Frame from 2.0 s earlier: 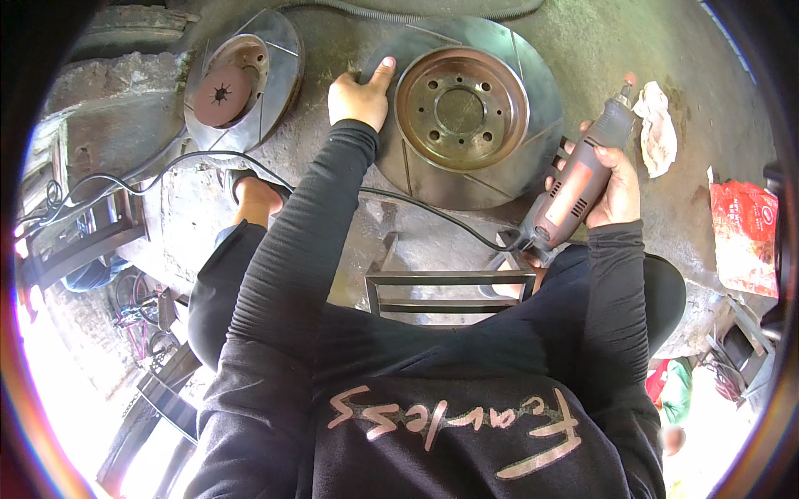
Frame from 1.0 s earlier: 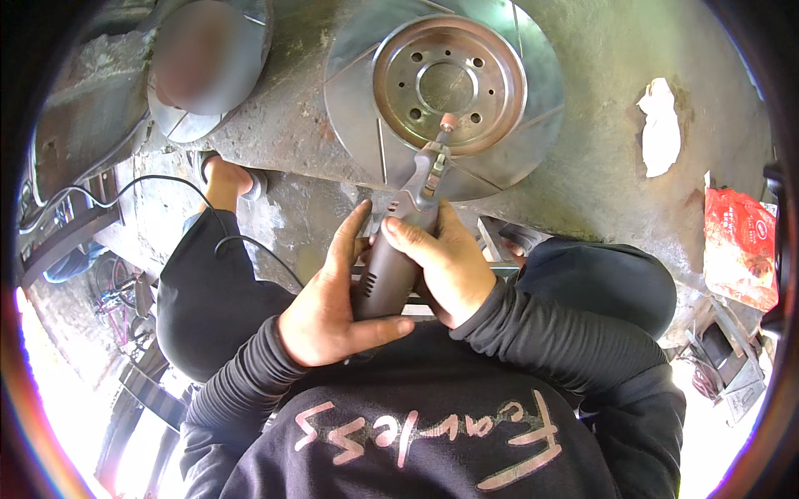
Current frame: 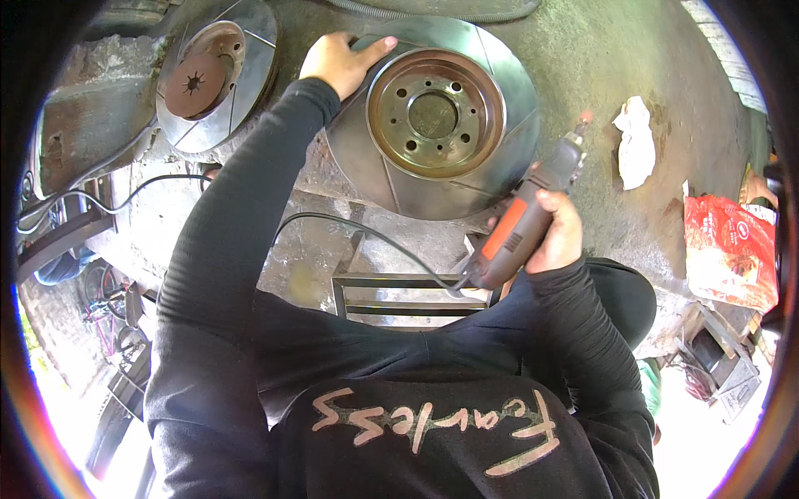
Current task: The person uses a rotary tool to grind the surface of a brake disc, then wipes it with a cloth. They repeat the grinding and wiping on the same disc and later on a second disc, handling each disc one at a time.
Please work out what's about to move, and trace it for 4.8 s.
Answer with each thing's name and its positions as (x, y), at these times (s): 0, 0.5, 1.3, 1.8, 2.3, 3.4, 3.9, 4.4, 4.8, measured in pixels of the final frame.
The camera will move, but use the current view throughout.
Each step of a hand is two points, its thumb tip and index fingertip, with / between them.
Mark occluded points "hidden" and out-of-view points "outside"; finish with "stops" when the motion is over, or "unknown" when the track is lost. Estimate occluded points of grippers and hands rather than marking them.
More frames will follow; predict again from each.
gray and orange rotary tool: (531, 215) (573, 130) (585, 179) (567, 197) (576, 202) (572, 203) (570, 204) (574, 201) (568, 204)
black power cord: (343, 222) (343, 222) (280, 179) (302, 342) (306, 343) (302, 340) stops
left hand: (396, 45)/(356, 50) (360, 96)/(334, 121) (466, 168)/(440, 119) (366, 388)/(376, 358) (368, 377)/(383, 354) (368, 376)/(382, 351) (369, 375)/(378, 351) (373, 377)/(388, 350) (369, 376)/(386, 351)
right hand: (543, 190)/(529, 165) (576, 99)/(553, 79) (567, 197)/(573, 131) (553, 212)/(558, 156) (564, 219)/(566, 164) (562, 220)/(561, 165) (561, 223)/(560, 167) (563, 221)/(565, 166) (556, 225)/(560, 170)

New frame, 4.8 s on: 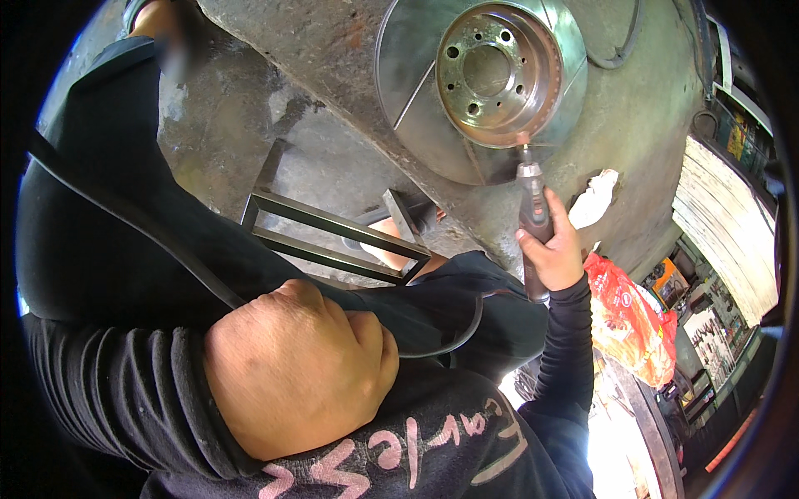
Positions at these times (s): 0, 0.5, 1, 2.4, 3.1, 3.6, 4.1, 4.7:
gray and orange rotary tool: (534, 221) (524, 224) (519, 226) (554, 213) (350, 173) (274, 124) (264, 110) (280, 126)
white cloth: (594, 198) (594, 198) (594, 198) (594, 198) (594, 198) (594, 198) (583, 190) (551, 152)
left hand: (331, 364)/(356, 332) (332, 363)/(357, 331) (332, 364)/(357, 332) (346, 358)/(369, 324) (372, 292)/(345, 143) (318, 207)/(300, 94) (219, 4)/(298, 103) (245, 24)/(303, 106)
right hand: (517, 233)/(539, 188) (507, 233)/(529, 190) (504, 238)/(526, 190) (540, 228)/(555, 178) (493, 213)/(391, 94) (491, 198)/(479, 123) (586, 185)/(610, 182) (552, 144)/(564, 110)

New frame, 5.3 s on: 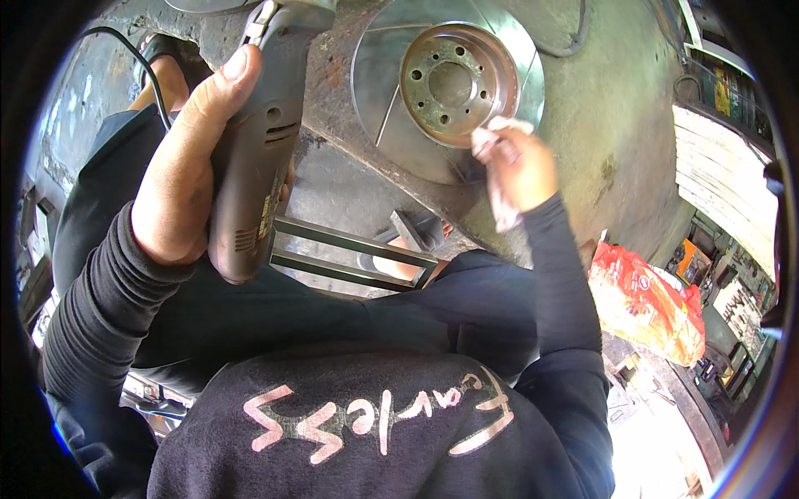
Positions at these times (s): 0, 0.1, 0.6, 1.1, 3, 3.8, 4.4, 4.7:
white cloth: (499, 162) (465, 182) (486, 175) (524, 131) (514, 121) (514, 103) (594, 173) (576, 170)
left hand: (229, 42)/(286, 79) (219, 46)/(278, 78) (206, 36)/(270, 62) (195, 43)/(287, 101) (199, 82)/(240, 49) (225, 72)/(235, 51) (230, 47)/(264, 64) (257, 82)/(288, 125)
right hand: (493, 149)/(492, 132) (462, 170)/(459, 149) (486, 162)/(480, 145) (513, 116)/(522, 103) (505, 123)/(513, 116) (506, 113)/(512, 105) (610, 152)/(617, 143) (591, 156)/(596, 144)

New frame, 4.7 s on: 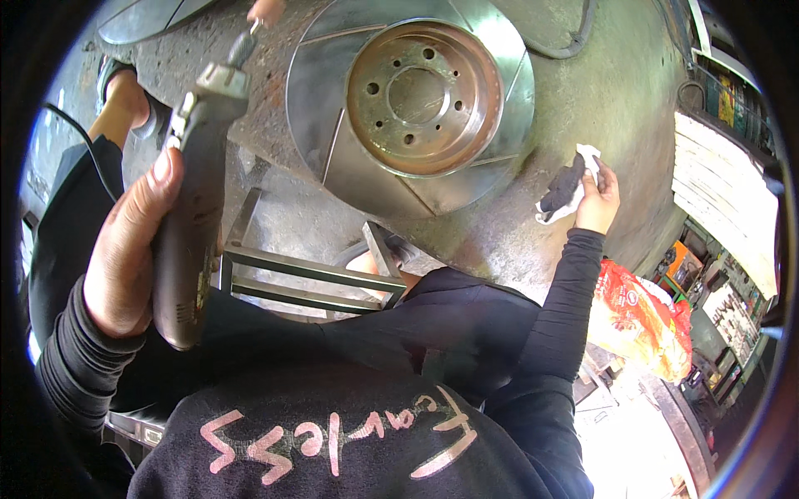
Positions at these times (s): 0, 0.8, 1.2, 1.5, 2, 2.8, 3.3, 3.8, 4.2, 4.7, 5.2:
gray and orange rotary tool: (194, 200) (166, 174) (146, 178) (146, 180) (156, 180) (148, 184) (153, 193) (160, 187) (157, 182) (152, 181) (153, 188)
white cloth: (567, 186) (582, 168) (582, 168) (582, 168) (582, 168) (582, 168) (528, 110) (478, 52) (482, 54) (500, 92) (500, 100)
left hand: (154, 148)/(213, 173) (119, 117)/(194, 156) (105, 133)/(178, 168) (102, 137)/(176, 170) (103, 135)/(183, 167) (94, 138)/(182, 168) (89, 143)/(175, 175) (96, 162)/(180, 164) (89, 150)/(179, 164) (84, 157)/(179, 161) (88, 161)/(176, 164)
right hand: (585, 171)/(592, 158) (487, 144)/(537, 93) (492, 115)/(537, 83) (492, 86)/(533, 74) (483, 58)/(523, 13) (544, 112)/(577, 75) (533, 94)/(542, 78) (468, 35)/(470, 29) (474, 37)/(472, 30) (491, 57)/(495, 50) (492, 63)/(492, 55)

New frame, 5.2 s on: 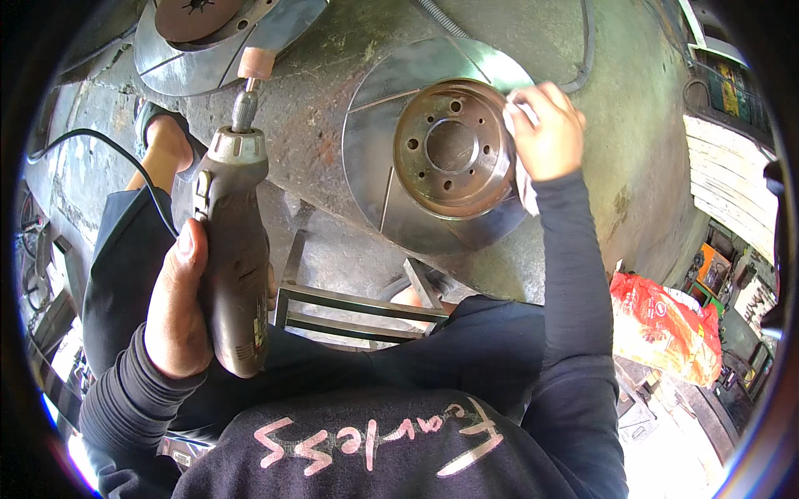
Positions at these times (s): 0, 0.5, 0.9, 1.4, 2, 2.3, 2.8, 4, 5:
gray and orange rotary tool: (235, 240) (249, 220) (246, 177) (215, 203) (388, 290) (403, 281) (441, 224) (444, 229) (342, 61)
white cloth: (521, 143) (591, 218) stops
left hand: (172, 214)/(250, 218) (227, 189)/(269, 207) (277, 208)/(251, 164) (249, 232)/(194, 184) (407, 307)/(384, 272) (389, 298)/(374, 267) (340, 205)/(309, 197) (315, 215)/(313, 216) (97, 374)/(109, 370)
right hand: (510, 109)/(510, 101) (598, 183)/(605, 176) (552, 200)/(578, 171) (564, 240)/(570, 210) (412, 365)/(400, 274) (443, 273)/(399, 260) (491, 176)/(439, 199) (491, 195)/(433, 204) (302, 72)/(369, 55)

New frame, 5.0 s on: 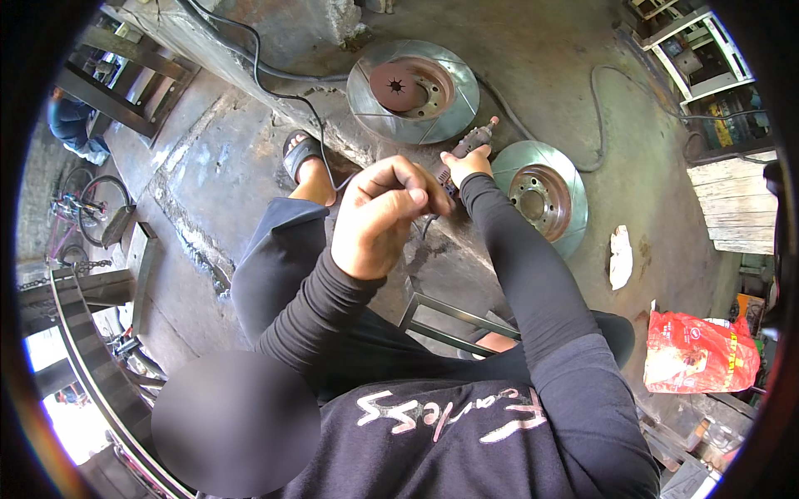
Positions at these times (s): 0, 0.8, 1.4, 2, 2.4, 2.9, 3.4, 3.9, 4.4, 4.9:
left hand: (411, 196)/(417, 201) (471, 240)/(474, 215) (506, 310)/(512, 262) (506, 305)/(516, 256) (506, 303)/(525, 256) (507, 302)/(525, 255) (509, 300)/(524, 254) (508, 301)/(522, 256) (490, 235)/(463, 203) (486, 193)/(460, 192)
right hand: (443, 154)/(479, 151) (502, 166)/(508, 142) (529, 263)/(532, 243) (533, 263)/(532, 243) (538, 268)/(541, 230) (537, 269)/(541, 230) (538, 267)/(540, 229) (534, 269)/(535, 232) (585, 213)/(593, 206) (568, 195)/(575, 200)

